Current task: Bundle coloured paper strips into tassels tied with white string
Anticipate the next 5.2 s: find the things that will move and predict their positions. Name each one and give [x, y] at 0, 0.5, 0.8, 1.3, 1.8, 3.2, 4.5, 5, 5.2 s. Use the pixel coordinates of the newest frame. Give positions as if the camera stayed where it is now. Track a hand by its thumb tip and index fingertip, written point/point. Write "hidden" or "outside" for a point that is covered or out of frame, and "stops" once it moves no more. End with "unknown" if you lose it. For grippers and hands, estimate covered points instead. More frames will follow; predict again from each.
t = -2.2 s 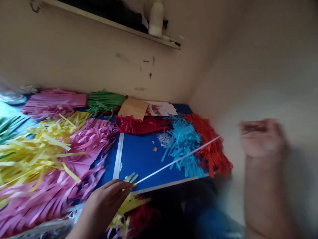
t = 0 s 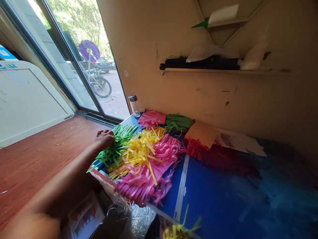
light green fringed paper sheet: [118, 136] [117, 136] [112, 119] [225, 175] [230, 177] [205, 197] [213, 201] [205, 196] [205, 195]
left hand: [116, 141]/[115, 137] [115, 132]/[114, 129] [106, 105]/[105, 103] [211, 173]/[215, 176] [224, 185]/[233, 180] [184, 203]/[199, 198] [197, 201]/[205, 204] [197, 192]/[193, 192] [197, 185]/[192, 187]

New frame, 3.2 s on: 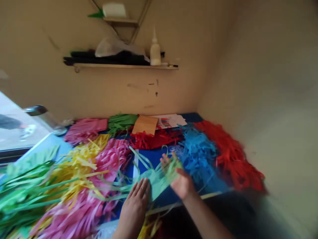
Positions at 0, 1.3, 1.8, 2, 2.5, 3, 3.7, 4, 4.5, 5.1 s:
light green fringed paper sheet: [155, 179] [160, 178] [156, 178] [156, 178] [157, 178] [149, 179] [155, 171] [157, 170] stops
left hand: [139, 198]/[151, 184] [149, 188]/[156, 185] [149, 180]/[147, 182] [148, 174]/[146, 178] [149, 173]/[145, 179] [127, 182]/[132, 183] unknown

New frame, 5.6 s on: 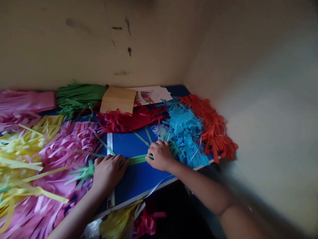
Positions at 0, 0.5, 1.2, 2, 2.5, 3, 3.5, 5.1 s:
light green fringed paper sheet: [137, 159] [138, 158] [138, 161] [138, 161] [139, 164] [139, 162] [137, 166] [139, 201]
left hand: [128, 159]/[124, 162] [133, 162]/[133, 161] [127, 164]/[125, 165] [130, 162]/[134, 165] [126, 171]/[129, 170] [128, 166]/[133, 165] [130, 170]/[136, 171] [136, 192]/[135, 185]
right hand: [147, 156]/[150, 154] [143, 156]/[145, 158] [147, 156]/[150, 156] [141, 158]/[142, 157] [149, 160]/[150, 160] [148, 158]/[149, 158] [143, 167]/[145, 168] [146, 159]/[144, 158]

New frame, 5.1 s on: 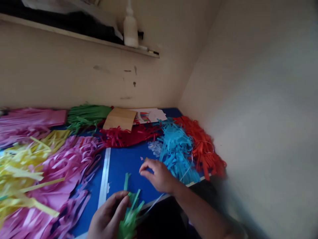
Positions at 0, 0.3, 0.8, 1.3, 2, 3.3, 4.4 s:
light green fringed paper sheet: [130, 214] [129, 228] [127, 228] [129, 227] [128, 219] [134, 205] [146, 217]
left hand: [129, 202]/[128, 199] [134, 204]/[133, 204] [135, 210]/[136, 212] [137, 212]/[138, 209] [138, 213]/[139, 209] [144, 212]/[149, 214] [151, 205]/[148, 212]
right hand: [140, 172]/[138, 171] [135, 201]/[134, 197] [134, 207]/[138, 205] [141, 206]/[138, 204] [143, 208]/[142, 210] [151, 210]/[152, 211] [151, 211]/[153, 208]

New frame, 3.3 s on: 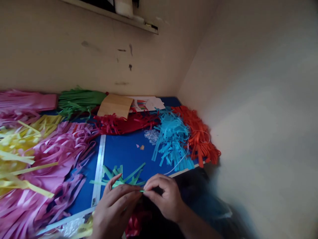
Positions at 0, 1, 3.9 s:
light green fringed paper sheet: [127, 187] [138, 198] [144, 205]
left hand: [136, 194]/[142, 195] [144, 188]/[142, 193] [150, 194]/[143, 197]
right hand: [143, 192]/[144, 193] [143, 193]/[145, 190] [150, 196]/[149, 195]

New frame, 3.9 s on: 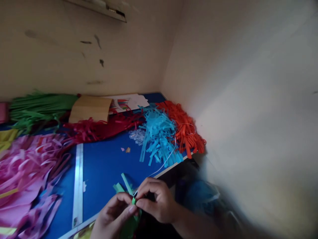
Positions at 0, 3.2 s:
white string: [163, 165] [137, 177]
light green fringed paper sheet: [130, 214] outside
left hand: [135, 201]/[130, 205] [113, 203]/[113, 200]
right hand: [136, 203]/[135, 202] [118, 204]/[116, 209]

